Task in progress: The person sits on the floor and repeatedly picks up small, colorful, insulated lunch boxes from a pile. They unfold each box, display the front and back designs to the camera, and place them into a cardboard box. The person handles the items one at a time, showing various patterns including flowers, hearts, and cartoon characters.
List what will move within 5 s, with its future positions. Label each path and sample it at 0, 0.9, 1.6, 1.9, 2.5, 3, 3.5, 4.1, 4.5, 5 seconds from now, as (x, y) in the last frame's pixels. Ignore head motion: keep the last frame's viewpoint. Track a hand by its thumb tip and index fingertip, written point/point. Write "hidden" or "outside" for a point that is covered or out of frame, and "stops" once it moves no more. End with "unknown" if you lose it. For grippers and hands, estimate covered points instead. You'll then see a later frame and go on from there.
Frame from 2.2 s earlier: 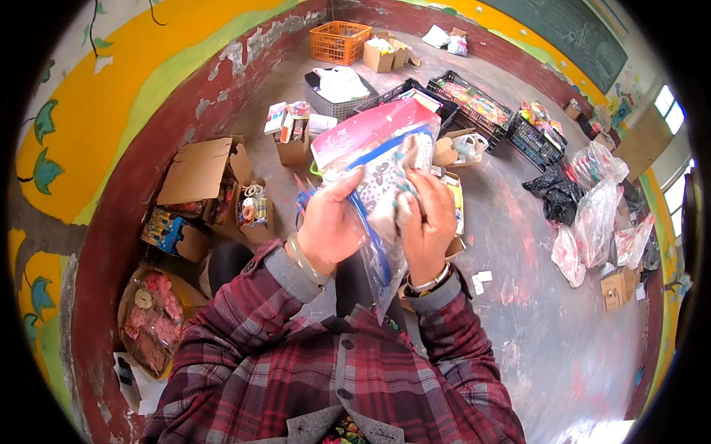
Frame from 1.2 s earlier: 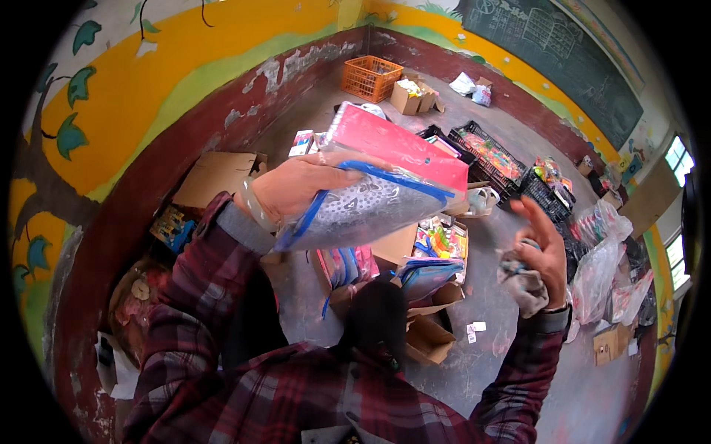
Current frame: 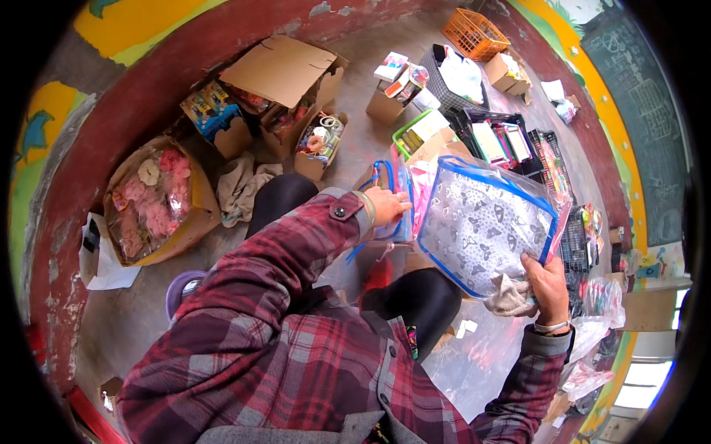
gray cleaning rag: (510, 296) (420, 250) (403, 235) (403, 221) (384, 232) (385, 230) (383, 226) (466, 310) (448, 289) (462, 306)
gray patterned pouch in plastic wrap: (487, 228) (414, 206) (398, 200) (395, 185) (394, 186) (399, 181) (401, 178) (406, 196) stops
pink heart pouch with blue trim: hidden hidden hidden hidden hidden hidden hidden (464, 269) (459, 266) (473, 290)
left hand: (388, 213)/(404, 205) (372, 223)/(374, 220) (375, 226)/(375, 224) (382, 226)/(383, 222) (377, 221)/(376, 218) (380, 218)/(383, 215) (381, 220)/(388, 215) (393, 203)/(409, 196) (382, 221)/(395, 218) (390, 217)/(401, 215)
right hand: (525, 256)/(521, 253) (440, 216)/(444, 221) (417, 202)/(422, 204) (413, 194)/(417, 197) (394, 201)/(397, 202) (391, 201)/(400, 199) (399, 196)/(401, 195) (483, 288)/(487, 276) (465, 273)/(471, 262) (483, 300)/(481, 292)

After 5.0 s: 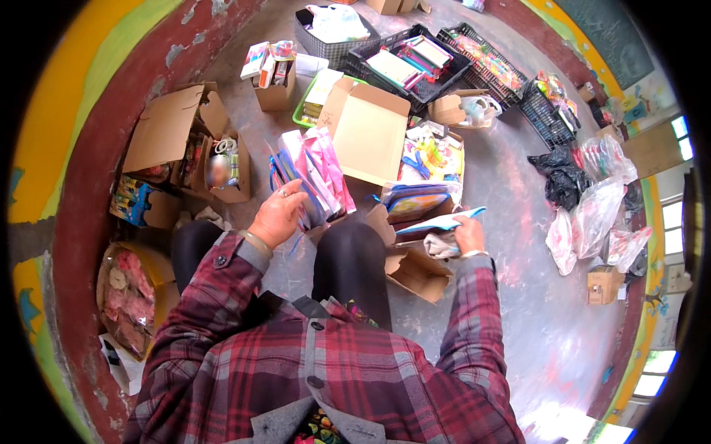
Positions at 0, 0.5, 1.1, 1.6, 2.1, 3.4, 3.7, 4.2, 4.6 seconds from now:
gray cleaning rag: (441, 244) (509, 323) (507, 277) (315, 255) (377, 234) (473, 288) (424, 242) (366, 216) (336, 216)
pink heart pouch with blue trim: (441, 223) (494, 249) (362, 254) (340, 265) (319, 267) (401, 199) (316, 171) (279, 177) (281, 182)
left hand: (295, 204)/(304, 195) (353, 199)/(373, 204) (310, 252)/(326, 239) (279, 278)/(295, 263) (275, 281)/(289, 259) (304, 210)/(309, 194) (298, 205)/(299, 200) (301, 214)/(300, 204) (299, 216)/(300, 206)
right hand: (460, 227)/(454, 219) (560, 272)/(562, 251) (537, 240)/(533, 229) (275, 291)/(271, 271) (385, 228)/(388, 227) (465, 225)/(451, 215) (396, 184)/(386, 179) (329, 181)/(325, 176) (304, 189)/(312, 186)

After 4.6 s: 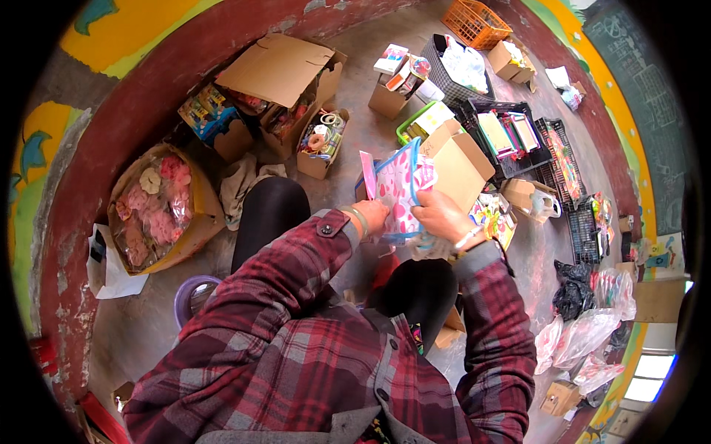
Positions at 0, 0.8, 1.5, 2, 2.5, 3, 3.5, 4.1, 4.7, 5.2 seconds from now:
gray cleaning rag: (429, 246) (396, 234) (408, 240) (400, 238) (393, 233) (463, 243) (480, 307) (494, 295) (515, 337) (489, 347)
pink heart pouch with blue trim: (400, 193) (386, 187) (394, 190) (392, 190) (391, 187) (408, 196) stops
flower pouch with blue trim: hidden hidden hidden hidden hidden hidden (469, 262) (461, 272) (515, 280) (464, 294)
left hand: (379, 224)/(382, 216) (377, 220)/(379, 217) (380, 217)/(392, 193) (385, 217)/(388, 204) (385, 217)/(389, 206) (391, 203)/(405, 181) (389, 202)/(403, 184) (386, 212)/(397, 205) (404, 224)/(414, 217) (427, 253)/(446, 253)
right hand: (415, 210)/(420, 210) (397, 208)/(398, 210) (407, 212)/(409, 211) (399, 212)/(398, 213) (397, 212)/(399, 214) (465, 211)/(458, 203) (493, 290)/(491, 277) (476, 273)/(474, 273) (537, 318)/(533, 316) (508, 316)/(500, 310)

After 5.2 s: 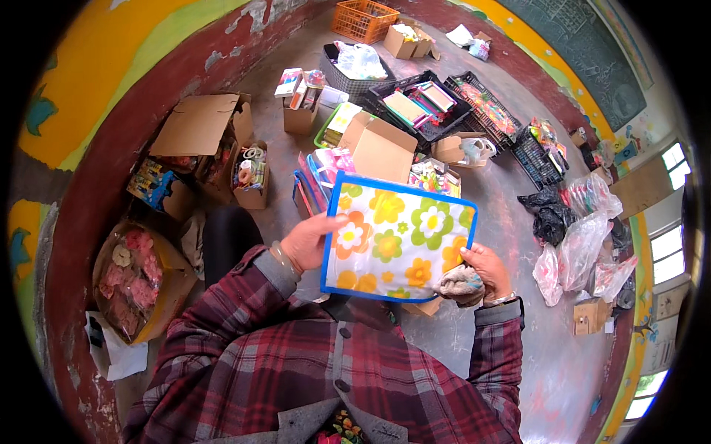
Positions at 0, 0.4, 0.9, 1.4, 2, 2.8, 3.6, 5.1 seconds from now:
gray cleaning rag: (460, 285) (456, 235) (347, 231) (413, 328) (450, 302) (400, 245) (365, 212) (336, 221)
flower pouch with blue trim: (398, 240) (374, 257) (374, 257) (372, 257) (365, 259) (317, 184) (295, 179) (302, 188)
left hand: (339, 214)/(364, 211) (334, 234)/(352, 235) (320, 229)/(342, 231) (317, 230)/(337, 234) (320, 226)/(338, 234) (319, 228)/(322, 221) (320, 237)/(326, 225) (327, 235)/(320, 225)
right hand: (463, 248)/(453, 247) (474, 217)/(470, 206) (354, 231)/(356, 213) (425, 288)/(425, 286) (438, 269)/(427, 264) (388, 198)/(386, 197) (342, 177)/(352, 180) (327, 195)/(333, 196)

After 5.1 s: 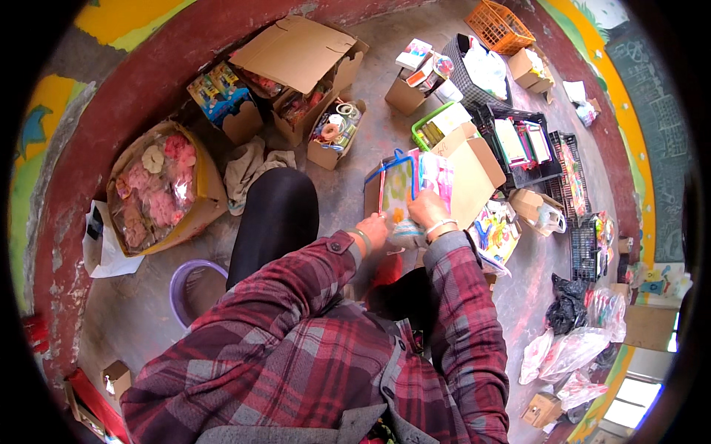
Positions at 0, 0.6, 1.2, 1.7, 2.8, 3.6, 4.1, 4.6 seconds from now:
gray cleaning rag: (408, 232) (393, 229) (385, 232) (482, 301) (468, 307) (513, 377) (513, 345) (404, 252)
flower pouch with blue trim: (399, 191) (396, 184) (405, 182) (428, 210) stops
pink cartoon pouch in plastic wrap: hidden hidden hidden (481, 259) (467, 277) (502, 311) (441, 298) (430, 297)
left hand: (389, 237)/(386, 222) (396, 241)/(392, 223) (386, 235)/(392, 224) (385, 221)/(392, 214) (376, 204)/(380, 203) (453, 268)/(480, 251) (406, 270)/(420, 258) (388, 267)/(405, 252)
right hand: (413, 202)/(417, 205) (401, 198)/(404, 200) (397, 201)/(400, 201) (492, 276)/(487, 267) (486, 292)/(483, 288) (541, 348)/(537, 345) (544, 323)/(540, 319) (376, 287)/(391, 263)

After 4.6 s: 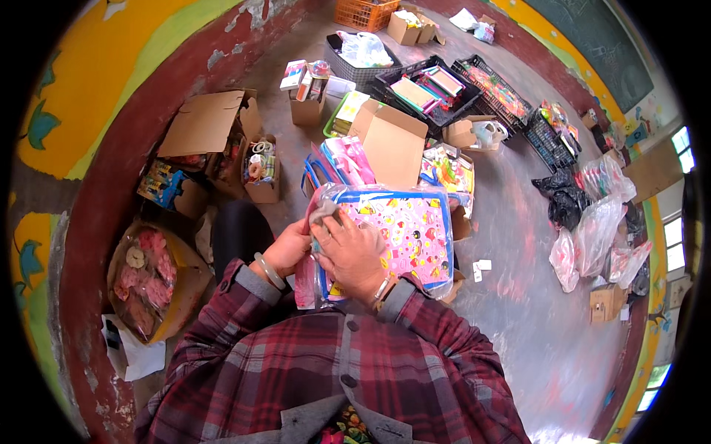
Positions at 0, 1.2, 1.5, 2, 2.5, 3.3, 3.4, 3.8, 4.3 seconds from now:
gray cleaning rag: (325, 214) (500, 270) (470, 280) (488, 231) (457, 196) (409, 222) (396, 225) (366, 215) (354, 220)
flower pouch with blue trim: (318, 170) (318, 170) (318, 170) (318, 170) (323, 181) (329, 192) (331, 193) (320, 191) (318, 188)
pink cartoon pouch in plastic wrap: (383, 244) (366, 239) (364, 226) (349, 136) (352, 144) (348, 166) (344, 169) (331, 173) (331, 177)
left hand: (326, 235)/(335, 218) (309, 230)/(316, 216) (308, 220)/(315, 198) (365, 128)/(373, 113) (414, 141)/(426, 125) (329, 202)/(325, 205) (330, 202)/(326, 206) (325, 205)/(324, 210) (331, 204)/(326, 211)
right hand: (323, 255)/(318, 227) (511, 268)/(506, 262) (490, 252)/(484, 246) (517, 187)/(510, 101) (422, 145)/(414, 134) (404, 175)/(404, 182) (393, 178)/(392, 183) (353, 180)/(358, 181) (346, 189)/(350, 189)

